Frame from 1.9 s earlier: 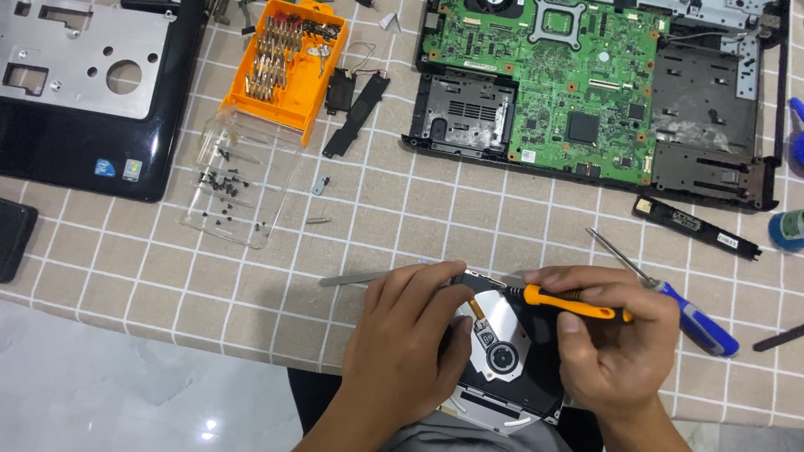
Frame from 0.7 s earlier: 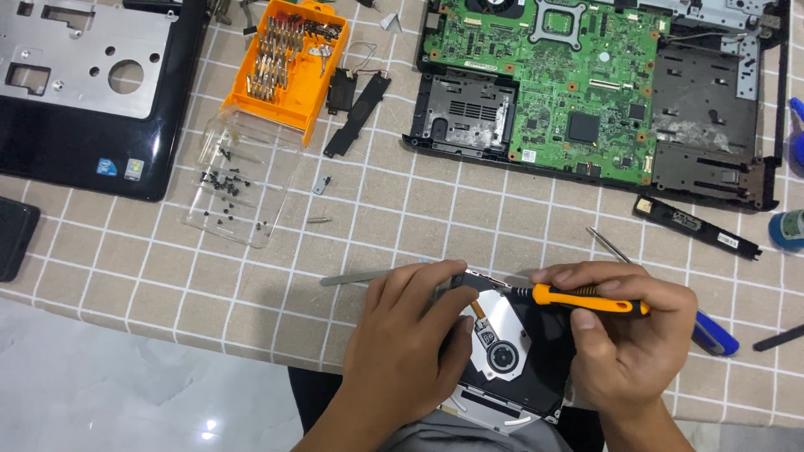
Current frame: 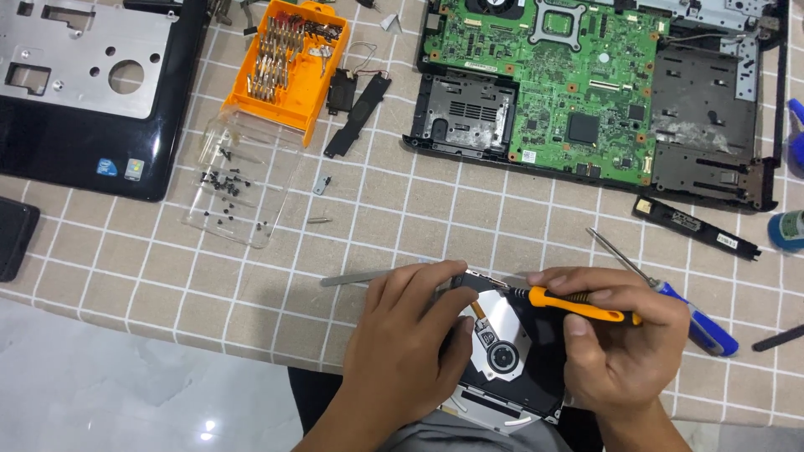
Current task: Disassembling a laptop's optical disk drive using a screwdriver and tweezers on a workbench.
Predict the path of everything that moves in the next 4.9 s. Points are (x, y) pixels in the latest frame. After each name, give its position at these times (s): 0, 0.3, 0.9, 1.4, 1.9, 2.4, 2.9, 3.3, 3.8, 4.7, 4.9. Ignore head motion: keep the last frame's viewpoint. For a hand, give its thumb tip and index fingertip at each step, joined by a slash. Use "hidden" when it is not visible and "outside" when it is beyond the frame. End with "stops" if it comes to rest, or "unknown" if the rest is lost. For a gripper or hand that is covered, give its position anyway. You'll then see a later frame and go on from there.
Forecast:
right hand: (578, 314)/(608, 299) (561, 318)/(578, 299) (553, 307)/(564, 279) (569, 313)/(597, 289) (563, 310)/(582, 286) (583, 305)/(613, 283) (567, 312)/(592, 295) (579, 310)/(612, 295) stops

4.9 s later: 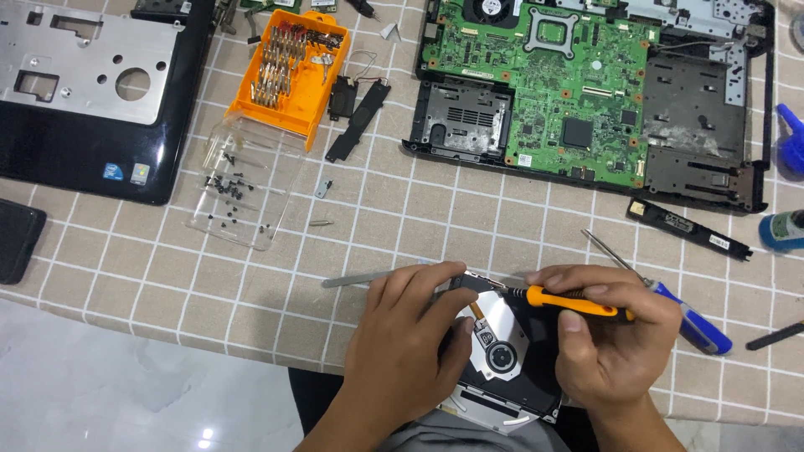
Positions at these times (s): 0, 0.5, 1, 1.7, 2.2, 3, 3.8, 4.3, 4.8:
black and silver optical disk drive: (495, 348) (496, 348) (502, 353) (522, 327) (520, 325) (518, 313) stops
orange and black screwdriver: (560, 301) (556, 300) (572, 292) (615, 297) (610, 287) stops
blue-handled screwdriver: (663, 295) (663, 295) (663, 295) (663, 295) (675, 292) (649, 298) (622, 278) (620, 279) (616, 282)
left hand: (467, 321)/(471, 297) (468, 322)/(472, 298) outside/(499, 291) (514, 332)/(485, 242) (468, 289)/(472, 238) (470, 283)/(479, 232) (470, 283)/(483, 236) stops
right hand: (570, 311)/(602, 296) (567, 309)/(598, 294) (588, 298)/(623, 281) (602, 321)/(628, 314) (673, 319)/(686, 285) (681, 320)/(780, 324) (653, 313)/(752, 310) (648, 308)/(740, 308) (639, 318)/(732, 327)

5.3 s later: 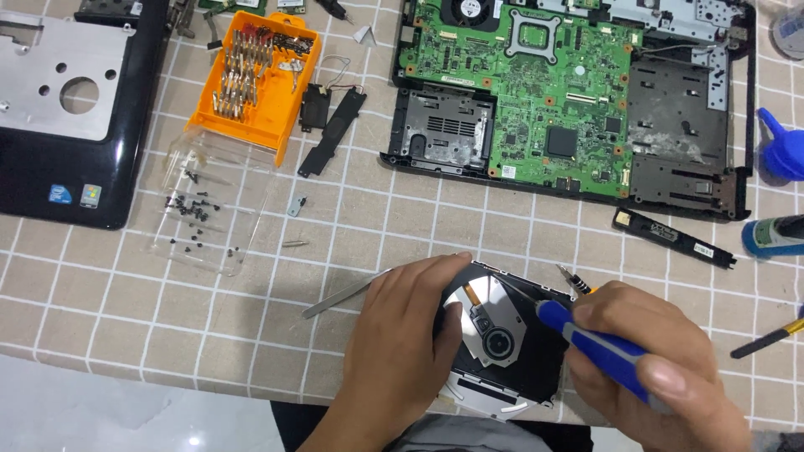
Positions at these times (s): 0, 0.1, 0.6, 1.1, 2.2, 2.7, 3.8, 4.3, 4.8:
blue-handled screwdriver: (578, 335) (564, 335) (557, 313) (560, 294) (573, 262) (585, 345) (644, 330) (659, 274) (653, 261)
left hand: (453, 308)/(466, 260) (454, 308)/(467, 260) (454, 310)/(474, 264) (459, 314)/(482, 262) (474, 315)/(482, 269) (474, 312)/(478, 300) (477, 309)/(480, 297) (446, 303)/(472, 264) (554, 440)/(539, 356)
right hand: (577, 355)/(657, 357) (555, 348)/(563, 324) (518, 334)/(614, 358) (597, 325)/(623, 308) (610, 281)/(652, 241) (569, 348)/(568, 310) (620, 337)/(640, 296) (673, 295)/(709, 319) (587, 282)/(596, 253)

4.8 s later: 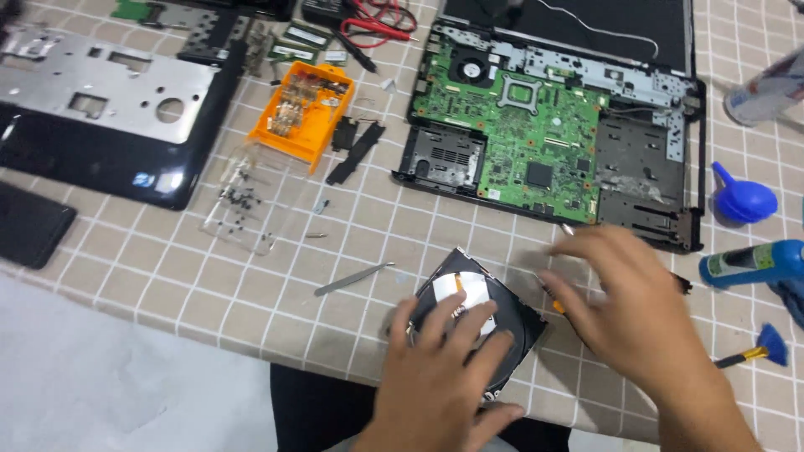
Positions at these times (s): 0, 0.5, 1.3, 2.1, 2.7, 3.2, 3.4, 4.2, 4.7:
black and silver optical disk drive: (470, 323) (445, 327) (440, 279) stops
metal tweezers: (353, 277) (346, 270) (539, 258) (545, 263) (527, 266) (535, 267) (546, 251) (547, 287) (533, 299)
left hand: (516, 418)/(504, 338) (466, 378)/(477, 377) (479, 344)/(448, 283) (478, 294)/(498, 251) (473, 297)/(500, 249) (475, 302)/(498, 252) (476, 300)/(498, 253) (482, 300)/(497, 259) (484, 302)/(497, 261)
right hand: (544, 277)/(552, 253) (354, 279)/(349, 267) (524, 271)/(528, 264) (525, 276)/(534, 266) (503, 294)/(511, 292) (512, 275)/(522, 267) (528, 258)/(539, 252) (524, 296)/(538, 293) (520, 313)/(516, 288)

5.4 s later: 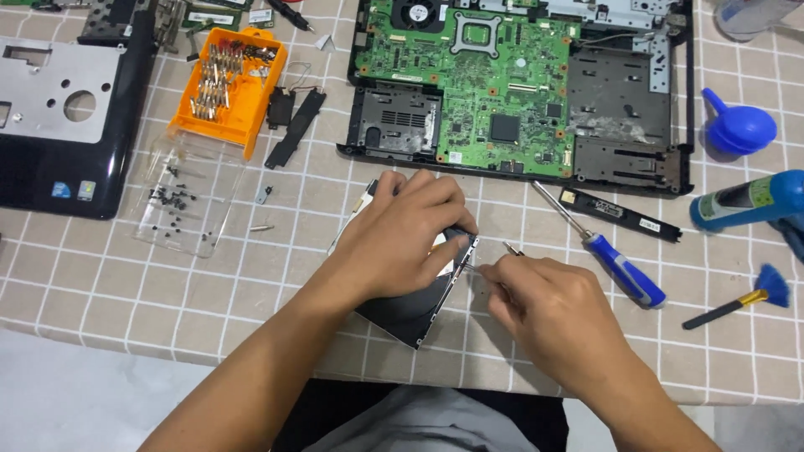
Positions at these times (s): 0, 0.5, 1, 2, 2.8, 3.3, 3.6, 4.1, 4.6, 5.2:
black and silver optical disk drive: (408, 264) (405, 261) (412, 280) stops
metal tweezers: (498, 279) (526, 266) (513, 272) (477, 261) (485, 263) (480, 263) (497, 261) (502, 265) (505, 264) (483, 259)
left hand: (465, 241)/(468, 237) (464, 227)/(473, 230) (448, 216)/(449, 217) (452, 221)/(453, 217) stops
right hand: (502, 289)/(494, 284) (509, 273)/(502, 265) (503, 276)/(502, 267) (465, 269)/(475, 258) (483, 255)/(493, 269) (481, 263)/(494, 282) (486, 265)/(491, 273) (484, 266)/(487, 270) (489, 264)/(496, 272) (481, 254)/(488, 272)

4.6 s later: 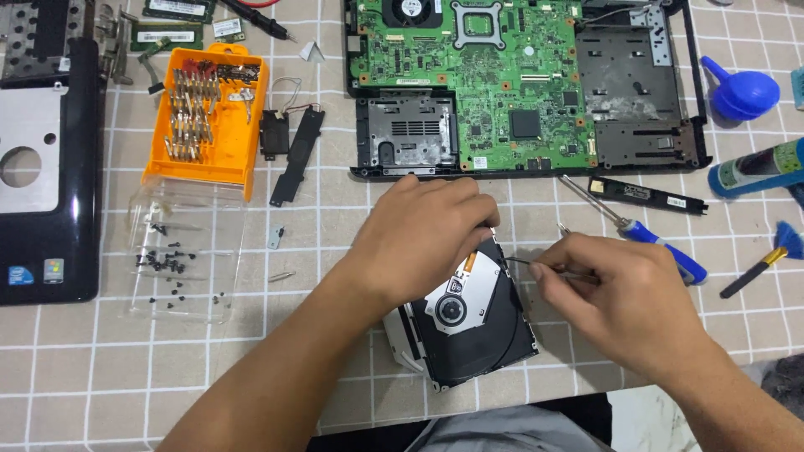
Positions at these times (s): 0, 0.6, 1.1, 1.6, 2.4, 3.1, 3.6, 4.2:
metal tweezers: (557, 270) (537, 270) (526, 278) (520, 263) (515, 262) (522, 267) stops
right hand: (539, 272)/(547, 279) (533, 265)/(546, 283) (529, 257)/(559, 292) (537, 264)/(559, 276) (536, 266)/(555, 276) (539, 259)/(552, 279) (534, 258)/(569, 289) (526, 264)/(563, 285)

